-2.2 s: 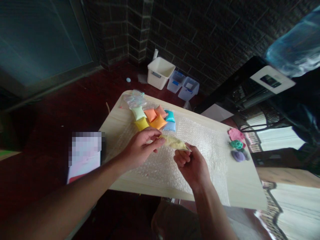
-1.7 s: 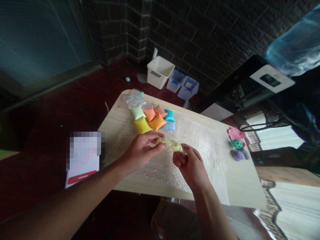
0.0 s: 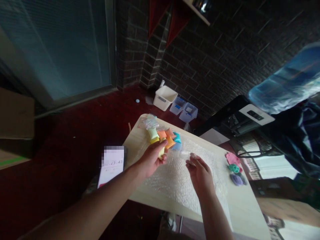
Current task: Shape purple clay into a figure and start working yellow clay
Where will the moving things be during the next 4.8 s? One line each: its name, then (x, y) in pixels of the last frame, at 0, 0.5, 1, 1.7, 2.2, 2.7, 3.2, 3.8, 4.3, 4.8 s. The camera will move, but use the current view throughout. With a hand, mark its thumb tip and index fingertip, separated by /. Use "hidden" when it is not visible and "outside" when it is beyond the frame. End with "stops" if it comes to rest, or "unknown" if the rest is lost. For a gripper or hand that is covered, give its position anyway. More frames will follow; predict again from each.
pale yellow clay: (162, 151) (144, 133) (143, 135) (159, 145) (153, 140) (141, 138) (169, 172) (187, 177) (180, 159) (178, 159)
clear plastic clay wrapper: (187, 156) (168, 136) (165, 141) (178, 144) (173, 138) (152, 121) hidden hidden hidden hidden
left hand: (170, 139)/(167, 144) (157, 132)/(156, 134) (161, 135)/(154, 135) (176, 155)/(169, 146) (164, 145)/(161, 144) (143, 127)/(148, 128) (170, 144)/(177, 160) (183, 162)/(186, 169) (170, 144)/(171, 147) (172, 153)/(171, 156)
right hand: (190, 155)/(193, 155) (170, 135)/(176, 138) (164, 150)/(169, 149) (181, 149)/(180, 154) (174, 138)/(172, 142) (157, 117)/(159, 120) (174, 155)/(164, 153) (195, 162)/(183, 161) (180, 156)/(176, 153) (175, 157)/(173, 154)

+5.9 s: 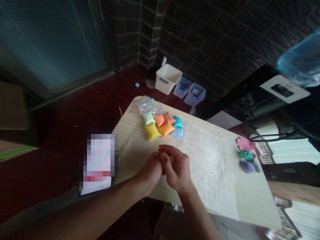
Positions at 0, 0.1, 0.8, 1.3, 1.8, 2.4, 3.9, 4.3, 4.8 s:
pale yellow clay: (170, 159) (168, 159) (157, 155) (159, 157) (155, 150) (167, 143) (166, 143) (165, 144) (167, 146)
left hand: (174, 157)/(172, 158) (166, 148)/(170, 150) (156, 139)/(163, 149) (168, 146)/(168, 148) (158, 139)/(163, 143) (168, 143)/(167, 138) (174, 145)/(174, 142) (174, 147)/(174, 142) (173, 144)/(172, 140)
right hand: (162, 155)/(157, 148) (159, 153)/(155, 144) (151, 158)/(150, 145) (169, 152)/(165, 140) (153, 158)/(155, 141) (163, 149)/(169, 140) (170, 145)/(169, 139) (170, 143)/(167, 140) (171, 142)/(168, 143)

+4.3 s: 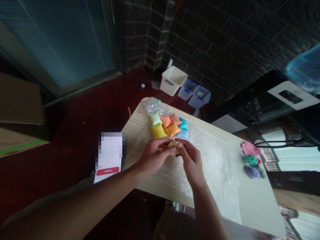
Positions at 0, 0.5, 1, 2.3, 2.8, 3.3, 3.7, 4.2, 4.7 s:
left hand: (182, 148)/(181, 143) (181, 145)/(179, 141) (180, 147)/(179, 144) (181, 148)/(180, 142) (181, 146)/(179, 142) (180, 147)/(180, 145) (182, 150)/(180, 144) (179, 147)/(172, 139) (180, 153)/(177, 140)
right hand: (178, 143)/(174, 141) (179, 143)/(175, 144) (177, 144)/(174, 143) (181, 143)/(178, 139) (177, 146)/(174, 143) (179, 145)/(175, 146) (185, 142)/(179, 138) (175, 151)/(177, 139) (181, 147)/(177, 139)

